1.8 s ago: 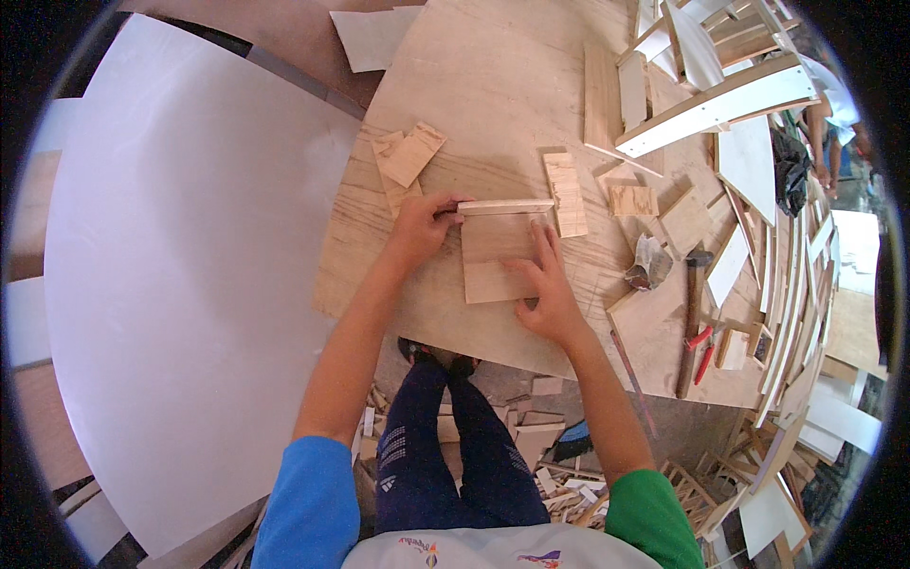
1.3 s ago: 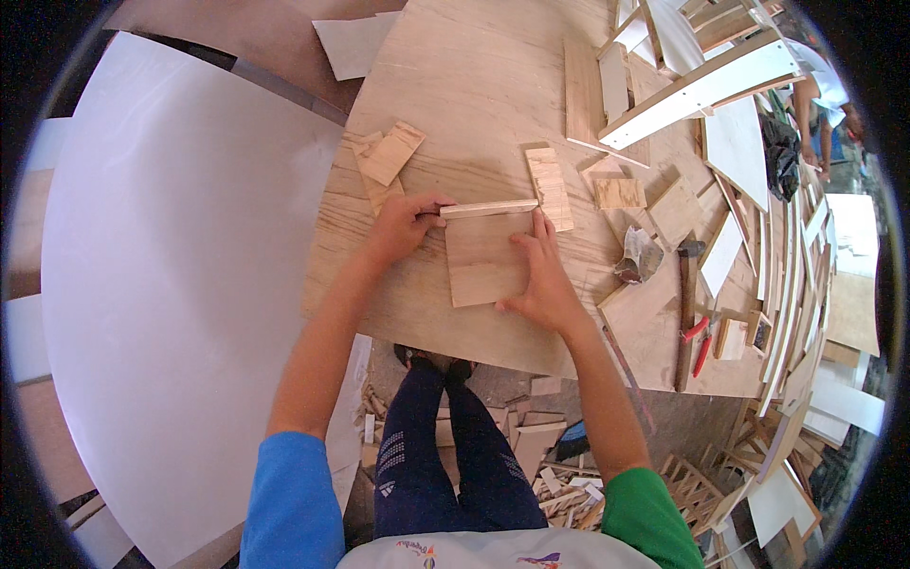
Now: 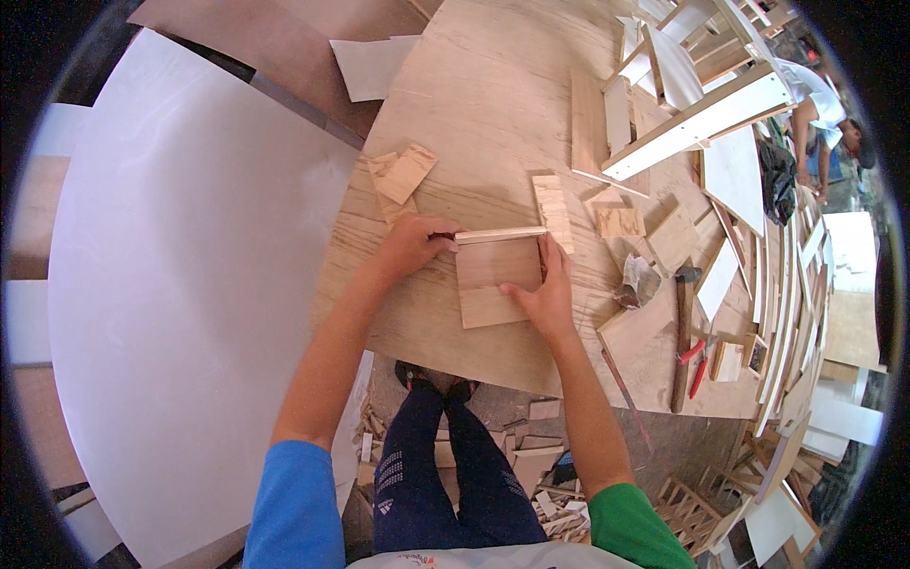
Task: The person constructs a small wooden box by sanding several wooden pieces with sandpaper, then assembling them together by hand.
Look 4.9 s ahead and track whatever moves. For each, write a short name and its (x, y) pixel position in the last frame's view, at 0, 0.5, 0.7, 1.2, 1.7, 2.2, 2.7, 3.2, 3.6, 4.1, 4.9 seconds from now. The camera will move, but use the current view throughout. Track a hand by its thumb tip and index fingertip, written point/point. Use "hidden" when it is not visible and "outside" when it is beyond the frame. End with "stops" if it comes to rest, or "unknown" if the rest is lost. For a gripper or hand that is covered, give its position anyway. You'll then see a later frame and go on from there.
long plywood strip: (500, 235) (500, 235) (499, 235) (499, 236) (497, 233) (504, 209) (492, 250) (497, 220) (498, 236) stops
left hand: (452, 247)/(459, 231) (446, 241)/(460, 225) (449, 248)/(458, 231) (451, 251)/(461, 227) (453, 248)/(454, 227) (458, 207)/(463, 190) (488, 214)/(497, 199) (461, 228)/(468, 204) (468, 246)/(473, 221) (452, 253)/(462, 231) (449, 244)/(460, 226)
right hand: (507, 289)/(551, 234) (506, 288)/(548, 236) (505, 289)/(546, 236) (507, 289)/(548, 237) (507, 290)/(547, 236) (542, 245)/(556, 211) (509, 251)/(521, 224) (534, 236)/(539, 228) (537, 251)/(546, 233) stops

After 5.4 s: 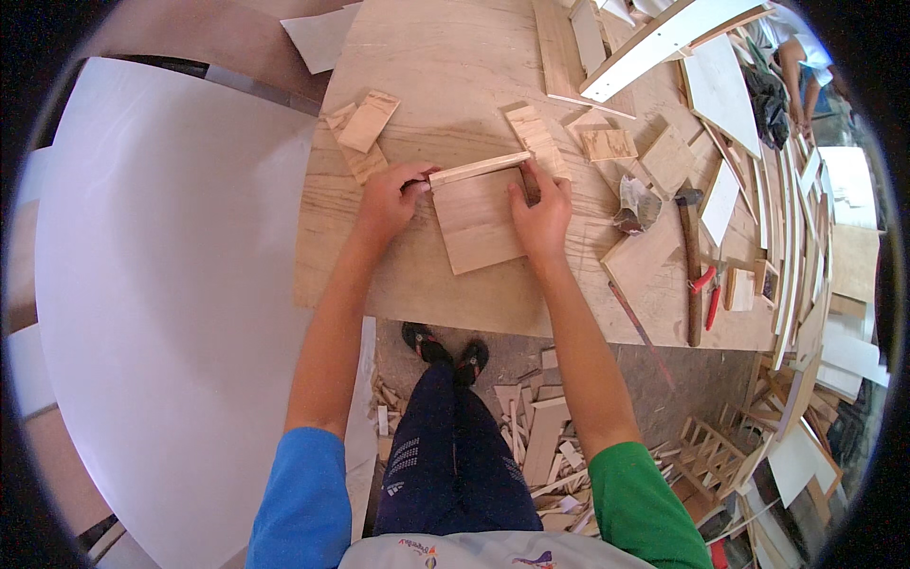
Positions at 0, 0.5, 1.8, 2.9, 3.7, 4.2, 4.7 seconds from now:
long plywood strip: (537, 141) (537, 141) (537, 141) (565, 168) (553, 210) (545, 210) (542, 206)
left hand: (423, 187)/(433, 168) (427, 192)/(434, 168) (437, 193)/(439, 162) (428, 178)/(425, 146) (461, 230)/(455, 213) (485, 240)/(481, 226) (483, 240)/(482, 228)
right hand: (515, 188)/(529, 164) (513, 188)/(528, 165) (512, 186)/(527, 162) (559, 203)/(584, 177) (560, 251)/(572, 234) (553, 252)/(566, 233) (549, 250)/(561, 231)

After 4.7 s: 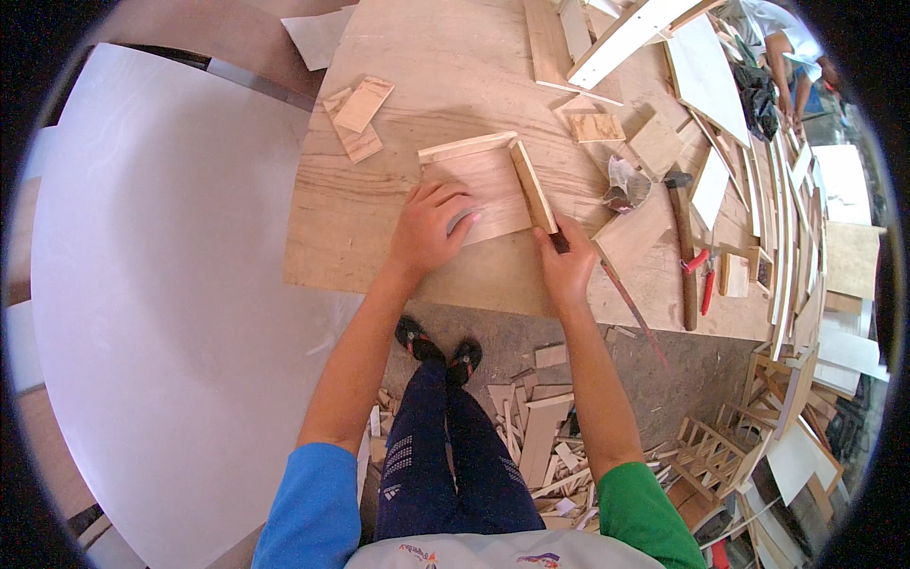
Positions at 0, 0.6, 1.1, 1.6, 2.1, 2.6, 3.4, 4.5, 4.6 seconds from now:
left hand: (473, 217)/(472, 206) (473, 216)/(470, 207) (474, 216)/(471, 207) (425, 181)/(410, 131) (437, 169)/(432, 113) (434, 169)/(432, 118) (432, 167)/(435, 143) stops

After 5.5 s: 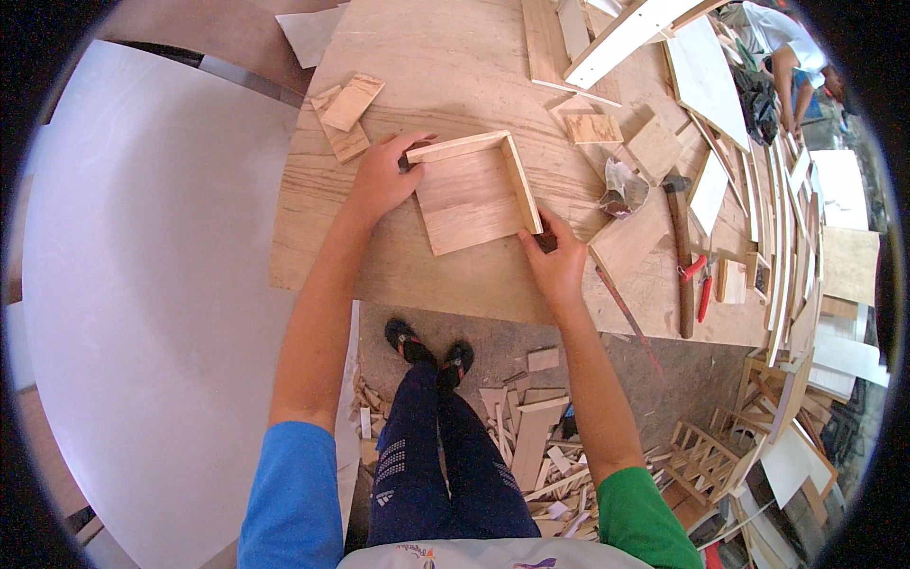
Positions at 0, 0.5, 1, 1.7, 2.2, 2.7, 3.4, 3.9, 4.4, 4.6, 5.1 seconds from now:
short plywood piece: (351, 102) (351, 102) (351, 102) (358, 103) (348, 169) (462, 276) (378, 245) (331, 219) stops
long plywood strip: (340, 127) (340, 127) (340, 127) (340, 127) (340, 127) (340, 127) (340, 127) (347, 126) (367, 194) (399, 238) (492, 269)
left hand: (420, 167)/(432, 135) (431, 174)/(433, 133) (357, 170)/(350, 154) (338, 193)/(340, 181) (338, 193)/(326, 168) (425, 286)/(420, 270) (345, 210)/(346, 204) (324, 195)/(315, 177) (303, 206)/(285, 182) (346, 227)/(335, 192) (438, 281)/(434, 268)
right hand: (523, 233)/(537, 210) (524, 239)/(539, 206) (522, 255)/(537, 228) (336, 143)/(342, 112) (372, 193)/(372, 176) (483, 285)/(493, 258) (392, 276)/(400, 259) (346, 165)/(360, 137) (396, 210)/(392, 205) (442, 259)/(437, 248) (524, 272)/(543, 255)

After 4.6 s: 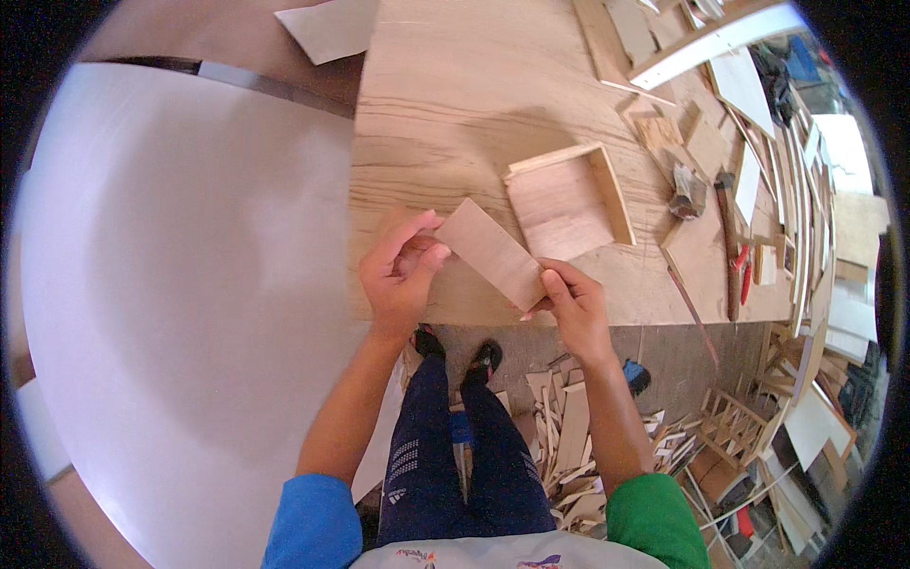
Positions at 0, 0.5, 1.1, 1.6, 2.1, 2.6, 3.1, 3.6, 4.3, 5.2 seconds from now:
long plywood strip: (492, 255) (575, 274) (567, 259) (566, 256) (567, 256) (563, 250) (569, 257) stops
left hand: (438, 249)/(419, 210) (532, 294)/(529, 282) (525, 282)/(520, 273) (524, 280)/(520, 271) (525, 278)/(519, 270) (525, 277)/(516, 265) (526, 280)/(524, 270) (527, 283)/(526, 271) (532, 280)/(526, 268) (531, 278)/(524, 261)
right hand: (541, 275)/(529, 261) (603, 274)/(619, 257) (593, 270)/(611, 249) (609, 260)/(626, 246) (607, 256)/(626, 235) (603, 252)/(621, 236) stops

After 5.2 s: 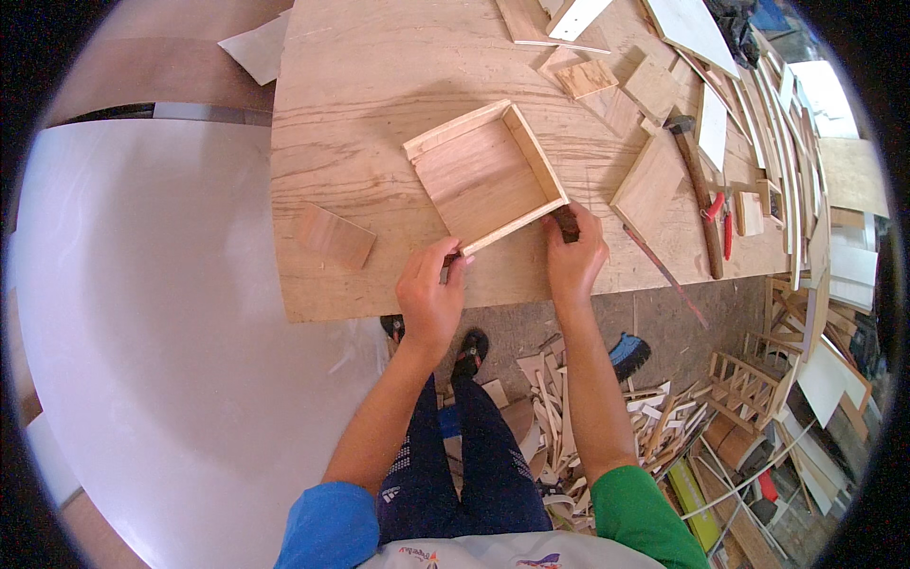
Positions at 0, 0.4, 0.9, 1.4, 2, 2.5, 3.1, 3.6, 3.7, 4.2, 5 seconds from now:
short plywood piece: (336, 236) (336, 236) (336, 236) (336, 236) (336, 236) (336, 236) (336, 236) (336, 236) (336, 236) (336, 236) (341, 270)
left hand: (466, 259)/(454, 242) (466, 258)/(457, 247) (473, 259)/(447, 229) (442, 156)/(418, 110) (459, 136)/(467, 96) (451, 131)/(465, 102) (448, 135)/(462, 115) (459, 136)/(460, 117) (469, 129)/(454, 123) (441, 94)/(449, 115) (365, 265)/(342, 223)
right hand: (550, 224)/(564, 204) (548, 222)/(563, 203) (550, 227)/(565, 198) (535, 227)/(564, 177) (531, 222)/(558, 173) (537, 220)/(554, 176) (535, 221)/(552, 176) (535, 220)/(552, 174) (533, 220)/(551, 175) (531, 224)/(556, 169) (404, 296)/(408, 257)

